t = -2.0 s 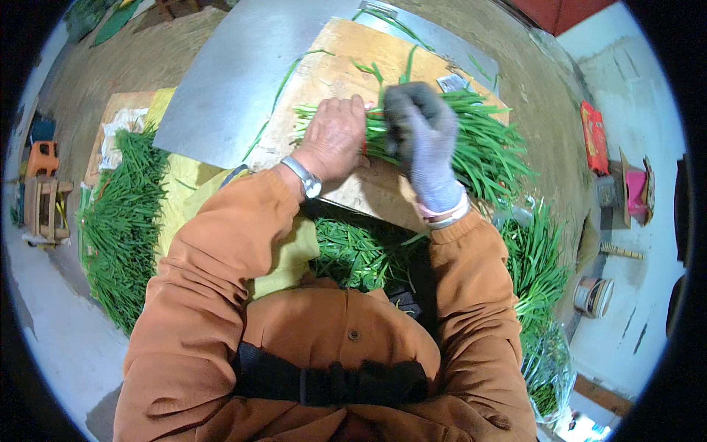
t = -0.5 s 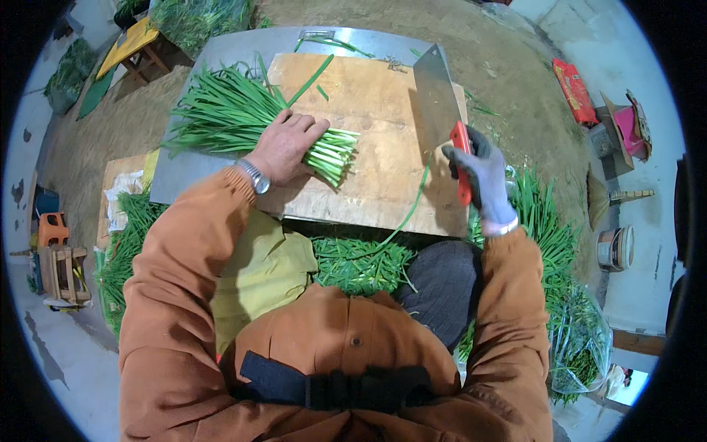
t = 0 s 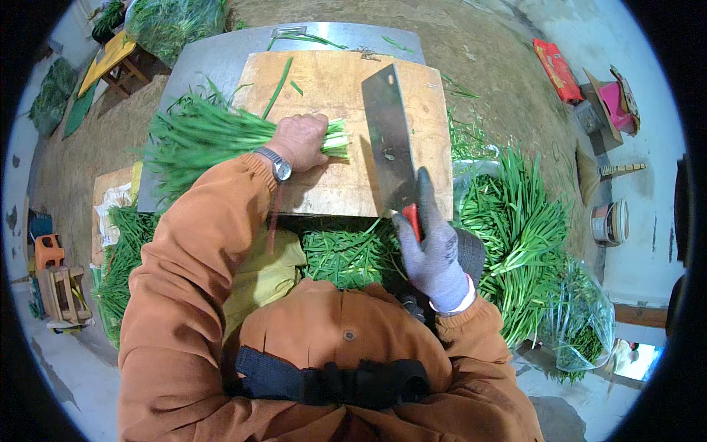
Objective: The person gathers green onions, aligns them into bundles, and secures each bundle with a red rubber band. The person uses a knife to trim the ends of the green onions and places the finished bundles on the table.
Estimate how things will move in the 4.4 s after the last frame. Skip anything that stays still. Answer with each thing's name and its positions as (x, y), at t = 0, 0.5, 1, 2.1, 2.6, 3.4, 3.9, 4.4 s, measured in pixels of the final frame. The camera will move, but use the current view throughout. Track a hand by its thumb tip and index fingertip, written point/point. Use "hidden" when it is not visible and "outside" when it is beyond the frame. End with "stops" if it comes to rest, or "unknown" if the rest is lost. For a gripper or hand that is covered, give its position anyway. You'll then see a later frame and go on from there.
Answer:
green onion bundle tied with red band: (243, 137) (245, 146) (247, 145) (204, 149) (213, 331) (261, 368) (180, 327) (226, 165)
cleaver with red handle: (394, 155) (366, 163) (360, 148) (421, 108) (403, 133) stops
left hand: (322, 160)/(316, 130) (325, 153)/(317, 137) (328, 153)/(320, 135) (236, 151)/(231, 106) (212, 337)/(236, 262) (278, 397)/(307, 344) (202, 336)/(177, 285) (243, 212)/(265, 211)
right hand: (402, 220)/(426, 170) (379, 219)/(390, 176) (374, 210)/(380, 164) (423, 147)/(424, 121) (370, 177)/(366, 154) (314, 324)/(298, 306) (362, 289)/(350, 251) (317, 254)/(301, 223)

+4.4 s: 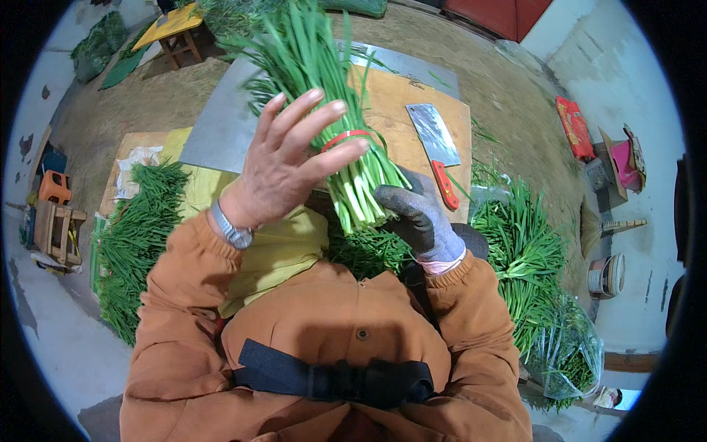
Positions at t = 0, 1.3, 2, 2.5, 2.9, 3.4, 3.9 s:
green onion bundle tied with red band: (326, 110) (347, 109) (385, 151) (387, 115) (280, 197) (267, 205) (260, 208)
left hand: (323, 152)/(354, 144) (321, 102)/(372, 107) (360, 149)/(368, 142) (362, 131)/(367, 112) (238, 200)/(234, 193) (238, 235)/(244, 231) (211, 202)/(223, 192)
right hand: (377, 194)/(362, 177) (368, 290)/(359, 271) (412, 159)/(421, 152) (407, 161)/(411, 150) (436, 152)/(431, 141) (305, 202)/(303, 141) (307, 212)/(303, 173)

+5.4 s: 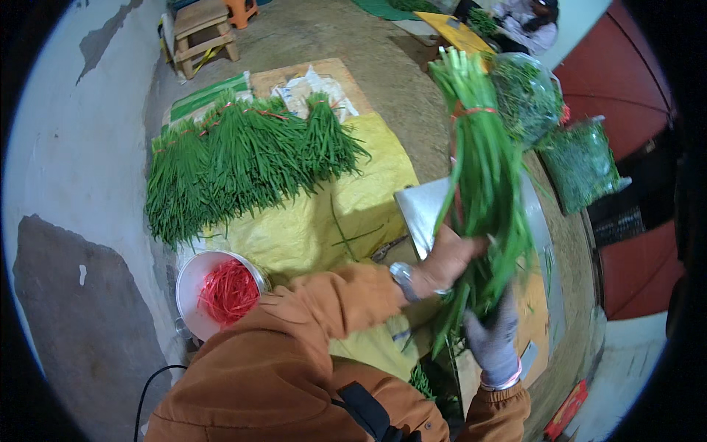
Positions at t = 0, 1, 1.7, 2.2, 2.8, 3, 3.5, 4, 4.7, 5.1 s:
green onion bundle tied with red band: (486, 188) (320, 135) stops
red tie strip: hidden hidden hidden hidden hidden hidden (210, 308) (226, 318) (595, 302) (491, 259)
left hand: (492, 239)/(478, 189) (313, 176)/(319, 159) (324, 210)/(329, 198) (340, 260)/(334, 253) (253, 307)/(248, 309) (249, 302)/(243, 302) (217, 299)/(207, 304) (201, 211)/(219, 238) (545, 248)/(549, 241) (459, 234)/(471, 231)
right hand: (471, 313)/(499, 276) (464, 303)/(469, 286) (413, 392)/(418, 384) (377, 397)/(382, 380) (401, 388)/(407, 377) (400, 391)/(403, 382) (415, 393)/(425, 380) (445, 420)/(457, 407) outside outside

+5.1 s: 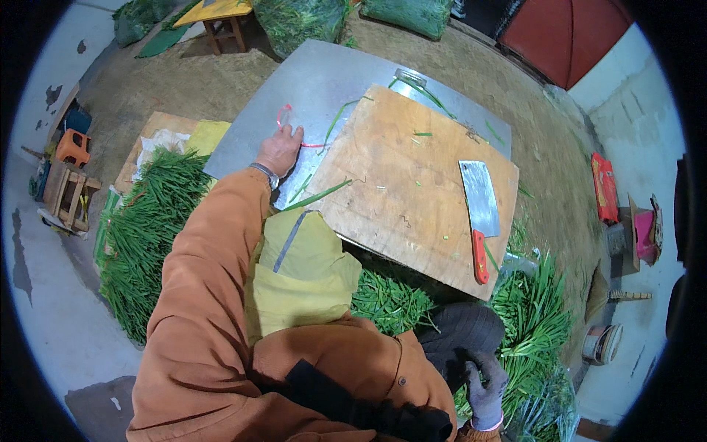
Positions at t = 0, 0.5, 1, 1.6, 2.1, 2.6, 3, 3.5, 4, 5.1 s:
loose bunch of green onions: hidden (542, 342) (542, 342) (546, 332) (553, 342) (516, 234) (468, 212) (504, 215) (498, 200) (459, 257)
left hand: (292, 144)/(301, 131) (270, 137)/(289, 111) (512, 296)/(516, 280) (512, 329)/(527, 317) (504, 355)/(504, 341) (461, 292)/(470, 281) (431, 271)/(437, 266) (435, 284)/(445, 261) (448, 267)/(463, 247) (416, 265)/(431, 282)
right hand: (469, 367)/(473, 355) (546, 404)/(547, 392) (506, 404)/(502, 395) (497, 394)/(509, 386) (565, 341)/(568, 326) (536, 218)/(536, 193) (496, 261)/(485, 251) (517, 215)/(512, 191) (540, 193)/(522, 172) (448, 275)/(447, 265)

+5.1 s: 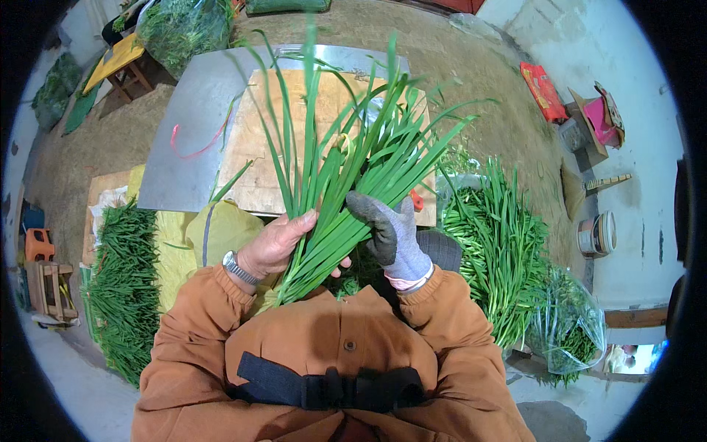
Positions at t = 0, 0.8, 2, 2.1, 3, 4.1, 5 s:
loose bunch of green onions: (345, 182) (347, 198) (274, 186) (270, 189) (389, 91) (185, 141) (186, 140)
left hand: (312, 209)/(343, 222) (351, 248)/(352, 230) (222, 172)/(239, 143) (208, 179)/(222, 146) (313, 186)/(330, 136) (168, 161)/(168, 157) (166, 166)/(165, 161)
right hand: (348, 207)/(346, 198) (385, 212)/(416, 149) (462, 212)/(460, 201) (476, 212)/(471, 201) (376, 83)/(367, 60) (189, 109)/(197, 110) (202, 176)/(201, 171)

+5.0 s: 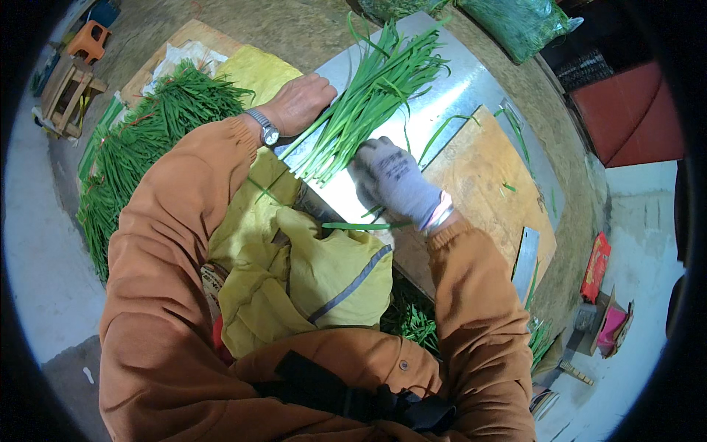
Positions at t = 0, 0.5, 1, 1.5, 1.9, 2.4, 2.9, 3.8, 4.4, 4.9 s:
red tie strip: hidden (325, 94) (323, 106) (322, 125) (396, 219) stops
loose bunch of green onions: (370, 102) (368, 106) (367, 111) (367, 111) (378, 106) (381, 95) (448, 126) (434, 160) stops
loose bunch of green onions: hidden hidden hidden hidden hidden hidden (505, 383) (503, 387) (496, 404) (535, 398)
single green onion leaf: (440, 130) (440, 130) (440, 130) (440, 130) (448, 121) (532, 295) (522, 287) (522, 287) (522, 287) hidden
left hand: (321, 105)/(326, 99) (323, 127)/(321, 115) (318, 96)/(321, 90) (310, 105)/(312, 98) (361, 175)/(372, 143) (347, 163)/(360, 131) (410, 170)/(447, 143) (459, 418)/(456, 405) (478, 412)/(475, 408) (498, 419)/(509, 405)
right hand: (366, 166)/(367, 158) (368, 158)/(355, 137) (387, 181)/(386, 155) (406, 188)/(405, 176) (420, 163)/(419, 149) (537, 359)/(542, 345) (457, 441)/outside (464, 404)/(488, 404) (472, 428)/(476, 416) (480, 418)/(488, 401)

